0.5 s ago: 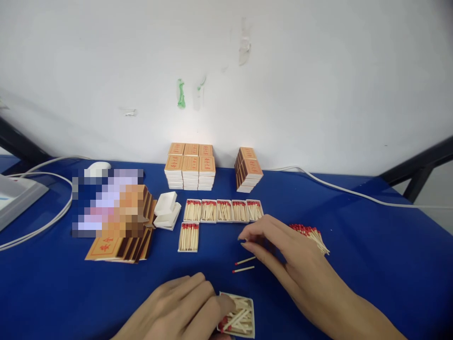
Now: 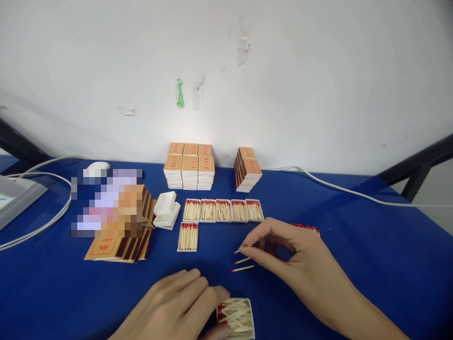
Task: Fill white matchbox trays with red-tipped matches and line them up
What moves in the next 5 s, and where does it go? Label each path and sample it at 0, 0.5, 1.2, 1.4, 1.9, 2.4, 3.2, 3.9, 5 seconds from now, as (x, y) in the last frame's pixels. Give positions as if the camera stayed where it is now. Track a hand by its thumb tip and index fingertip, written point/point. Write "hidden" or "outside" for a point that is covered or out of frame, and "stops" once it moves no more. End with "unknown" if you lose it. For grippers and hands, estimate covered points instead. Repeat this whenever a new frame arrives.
white matchbox tray with matches: (236, 318) (235, 318) (226, 286) (225, 286) (225, 287) (228, 294) (229, 293) (231, 264) (231, 259)
small bunch of red-tipped matches: (243, 265) (243, 265) (229, 267) (224, 279) hidden hidden hidden hidden hidden
left hand: (232, 323)/(229, 299) (228, 332)/(223, 294) (222, 294)/(219, 272) (222, 295)/(219, 271) (222, 295)/(221, 274) (221, 303)/(221, 286) (221, 300)/(221, 285) (204, 294)/(213, 259) (202, 290)/(211, 260)
right hand: (244, 246)/(246, 250) (246, 263)/(248, 258) (241, 263)/(240, 271) (237, 278)/(233, 288) (229, 285)/(236, 296) (228, 289)/(219, 299) (230, 296)/(226, 294) (236, 274)/(241, 262) (234, 280)/(227, 243)

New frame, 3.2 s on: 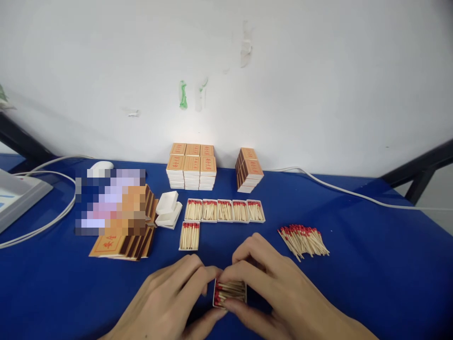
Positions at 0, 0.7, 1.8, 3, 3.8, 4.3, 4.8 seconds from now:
white matchbox tray with matches: (230, 292) (232, 264) (232, 259) (232, 257) (214, 245) (210, 240) (209, 237)
left hand: (222, 299)/(221, 285) (205, 293)/(214, 259) (203, 289)/(212, 260) (200, 288)/(210, 263) (200, 295)/(212, 308) (200, 292)/(208, 311) (201, 293)/(206, 311)
right hand: (231, 295)/(226, 293) (237, 274)/(241, 262) (234, 280)/(228, 243) (232, 272)/(226, 243) (220, 260)/(212, 228) (215, 253)/(207, 221) (212, 249)/(206, 217)

